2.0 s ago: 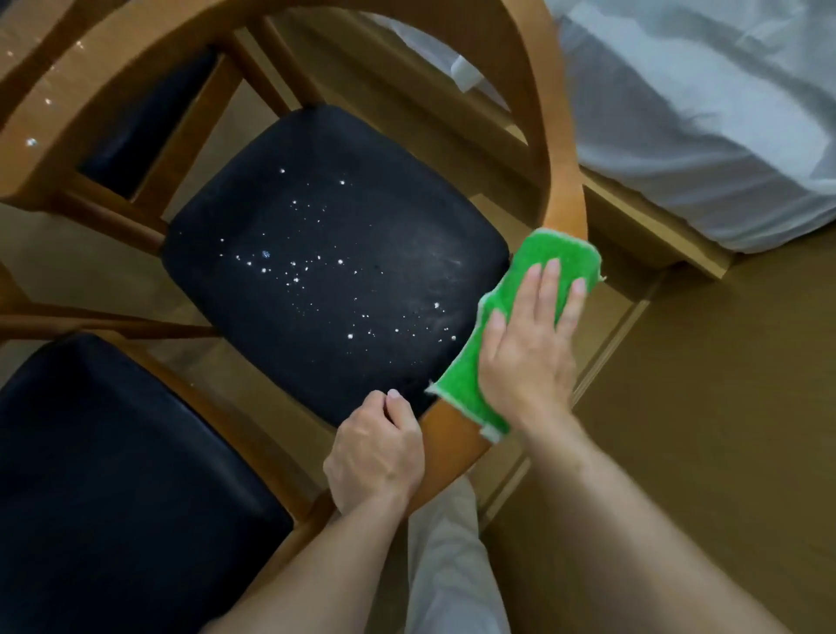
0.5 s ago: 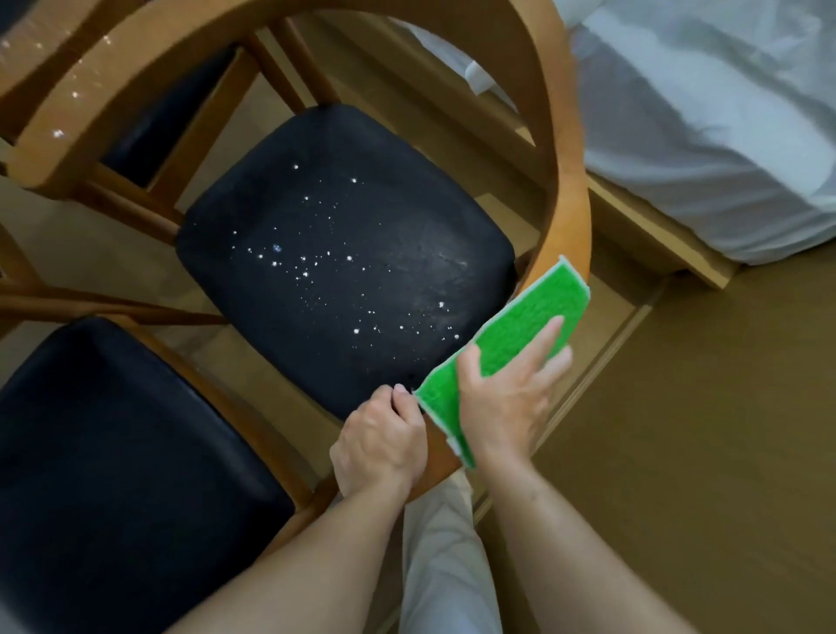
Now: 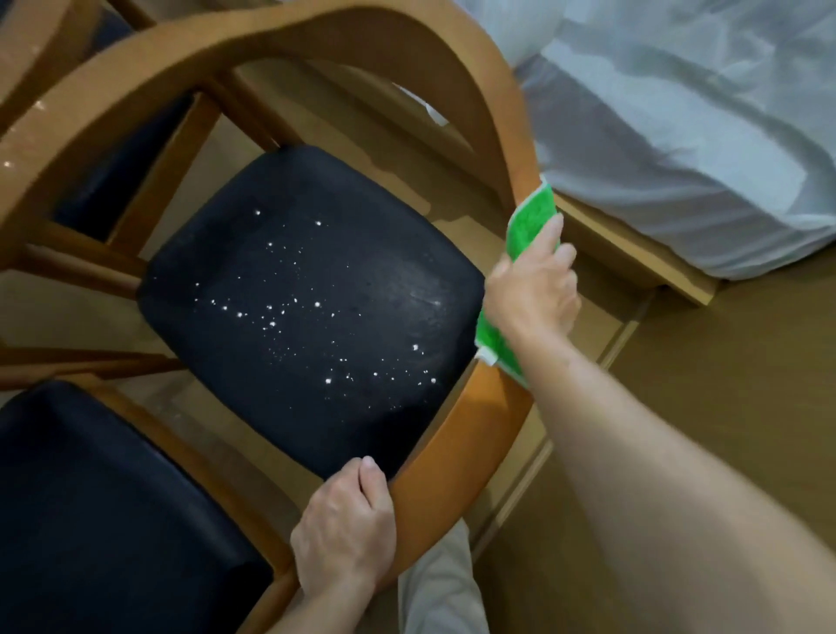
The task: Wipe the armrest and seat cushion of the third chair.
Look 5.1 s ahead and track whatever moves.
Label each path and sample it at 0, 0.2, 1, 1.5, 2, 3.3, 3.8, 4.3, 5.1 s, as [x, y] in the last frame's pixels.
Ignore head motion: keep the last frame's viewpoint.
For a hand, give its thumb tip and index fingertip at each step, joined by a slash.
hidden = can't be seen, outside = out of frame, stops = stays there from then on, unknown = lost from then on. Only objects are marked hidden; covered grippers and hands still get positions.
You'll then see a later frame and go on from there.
green cleaning cloth: [520, 275] [517, 232] [481, 390] [512, 214] [427, 58] [406, 47] [419, 58] [361, 20] [320, 46]
left hand: [360, 454]/[381, 496] [357, 455]/[376, 492] [390, 428]/[401, 461] [478, 264]/[498, 287] [485, 266]/[509, 283] [486, 288]/[509, 307] [475, 284]/[500, 303] [384, 23]/[392, 51] [378, 3]/[406, 36]
right hand: [505, 252]/[564, 214] [502, 232]/[548, 194] [456, 370]/[544, 342] [489, 194]/[518, 155] [402, 42]/outside [367, 42]/[373, 13] [383, 60]/[387, 14] [333, 30]/[358, 46] [287, 59]/[284, 36]

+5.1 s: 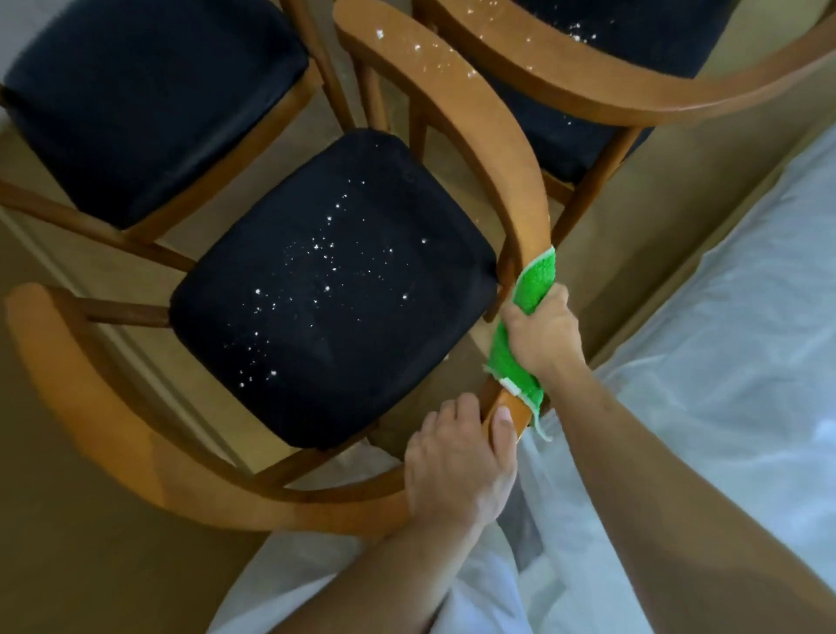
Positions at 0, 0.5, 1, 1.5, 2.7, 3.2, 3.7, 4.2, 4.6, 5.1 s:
green cleaning cloth: [522, 333] [531, 257] [497, 149] [479, 127] [423, 68] [385, 36] [361, 195] [313, 281] [357, 193] [311, 232]
left hand: [504, 408]/[486, 429] [508, 400]/[488, 409] [507, 391]/[479, 406] [551, 208]/[486, 174] [273, 326]/[235, 330] [222, 362]/[230, 394] [220, 345]/[239, 372] [230, 334]/[224, 378] [229, 332]/[238, 379] [225, 334]/[251, 371]
right hand: [508, 300]/[537, 298] [502, 238]/[539, 215] [475, 127]/[500, 91] [449, 96]/[468, 52] [396, 90]/[375, 21] [346, 42]/outside [334, 193]/[335, 178] [290, 302]/[282, 273] [319, 206]/[327, 174] [295, 262]/[276, 239]

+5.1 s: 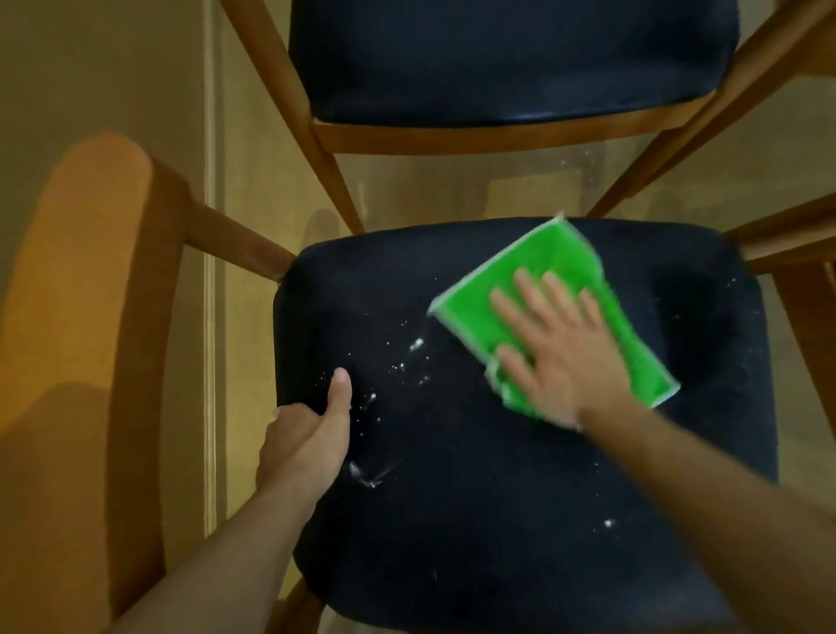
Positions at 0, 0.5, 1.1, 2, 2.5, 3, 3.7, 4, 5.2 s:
green cleaning cloth: [555, 324] [451, 500] [439, 440] [393, 464] [373, 449] [389, 283] [612, 354] [506, 501] [711, 528]
left hand: [338, 370]/[327, 428] [332, 362]/[316, 412] [294, 349]/[332, 381] [180, 304]/[103, 167] [191, 313]/[114, 179] [194, 318]/[124, 187] [249, 307]/[177, 187] [432, 380]/[395, 317] [464, 412]/[400, 359]
right hand: [498, 342]/[495, 288] [406, 574]/[389, 499] [367, 488]/[366, 421] [343, 520]/[308, 469] [288, 513]/[283, 446] [324, 254]/[354, 219] [556, 358]/[573, 303] [441, 500]/[487, 442] [714, 510]/[765, 518]

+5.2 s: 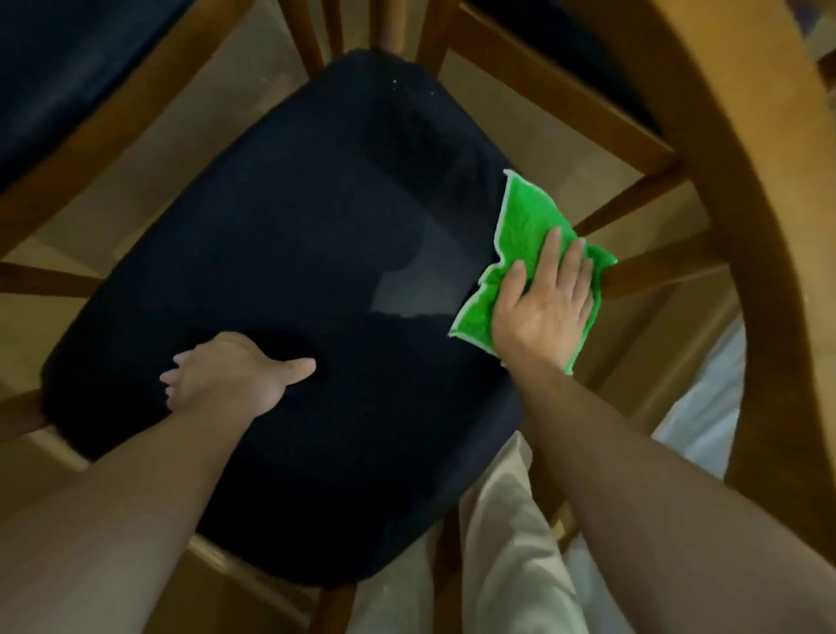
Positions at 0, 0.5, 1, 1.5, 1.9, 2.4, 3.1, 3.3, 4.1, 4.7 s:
green cleaning cloth: [533, 277] [472, 362] [350, 170] [441, 142] [375, 179] [425, 141] [335, 381] [363, 188] [390, 447] [454, 355]
left hand: [311, 367]/[229, 376] [313, 367]/[226, 369] [313, 366]/[222, 361] [312, 368]/[192, 364] [314, 370]/[190, 365] [317, 365]/[175, 359] [201, 371]/[137, 345] [208, 380]/[145, 344] [221, 459]/[180, 455] [440, 355]/[459, 390]
right hand: [520, 265]/[559, 237] [428, 369]/[460, 317] [282, 167]/[302, 107] [439, 84]/[465, 111] [305, 190]/[332, 128] [381, 135]/[400, 79] [320, 437]/[283, 397] [318, 209]/[312, 142] [447, 532]/[379, 485] [470, 326]/[427, 304]

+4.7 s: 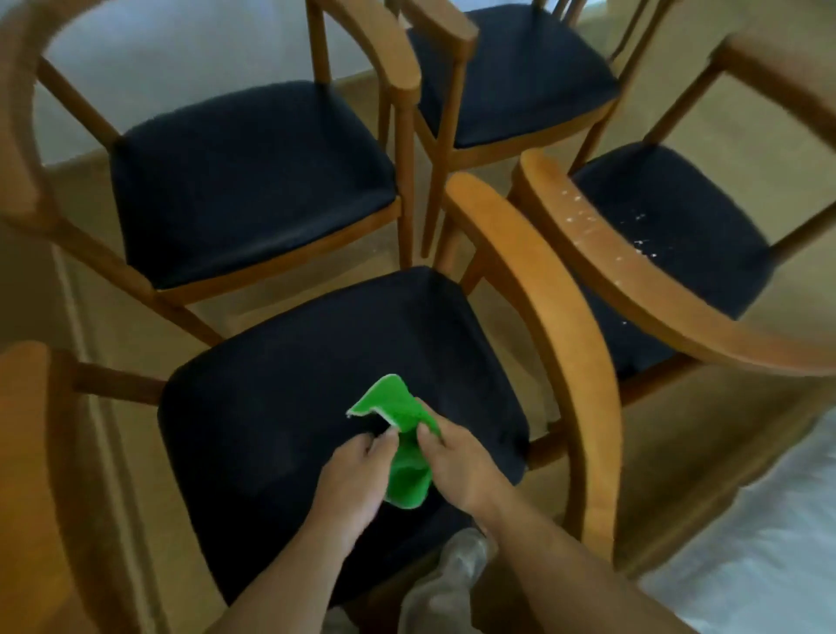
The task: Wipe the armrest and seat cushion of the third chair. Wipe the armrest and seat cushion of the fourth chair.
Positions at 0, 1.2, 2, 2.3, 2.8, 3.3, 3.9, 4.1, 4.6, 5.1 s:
green cleaning cloth: [402, 434] [693, 430] [681, 309] [649, 287] [543, 199] [558, 217] [628, 273] [694, 316] [724, 336] [700, 325]
left hand: [393, 427]/[398, 456] [613, 288]/[614, 328] [559, 241]/[530, 219] [545, 245]/[515, 220] [540, 252]/[512, 224] [546, 247]/[510, 227] [546, 243]/[511, 221] [545, 248]/[512, 221] [590, 203]/[558, 177] [608, 227]/[570, 194]
right hand: [416, 420]/[401, 403] [672, 444]/[686, 446] [653, 307]/[652, 264] [619, 291]/[600, 255] [527, 185]/[527, 145] [537, 210]/[548, 169] [597, 285]/[595, 236] [663, 308]/[653, 277] [700, 321]/[686, 301] [679, 290]/[675, 309]

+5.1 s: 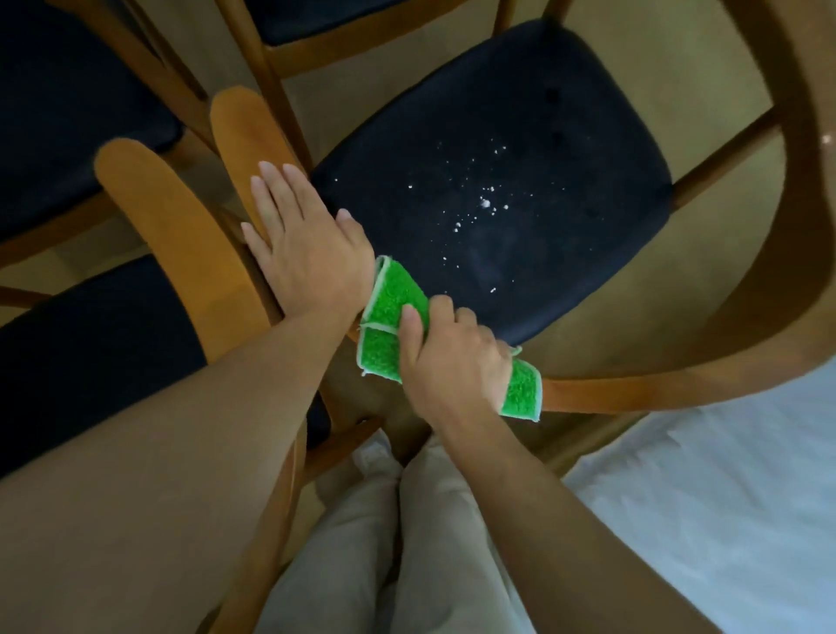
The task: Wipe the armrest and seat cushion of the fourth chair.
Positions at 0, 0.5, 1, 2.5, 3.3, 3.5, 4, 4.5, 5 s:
green cleaning cloth: [441, 350] [587, 389] [605, 379] [769, 249] [806, 113] [801, 121] outside outside outside
left hand: [338, 213]/[279, 166] [339, 210]/[282, 164] [384, 237]/[310, 204] [657, 303]/[579, 319] [790, 165]/[771, 175] [768, 154]/[735, 175] [725, 46]/[698, 71] [626, 25]/[590, 51] outside
right hand: [406, 311]/[432, 320] [539, 343]/[560, 383] [573, 387]/[555, 347] [783, 205]/outside [785, 111]/[823, 75] [780, 114]/[816, 75] outside outside outside

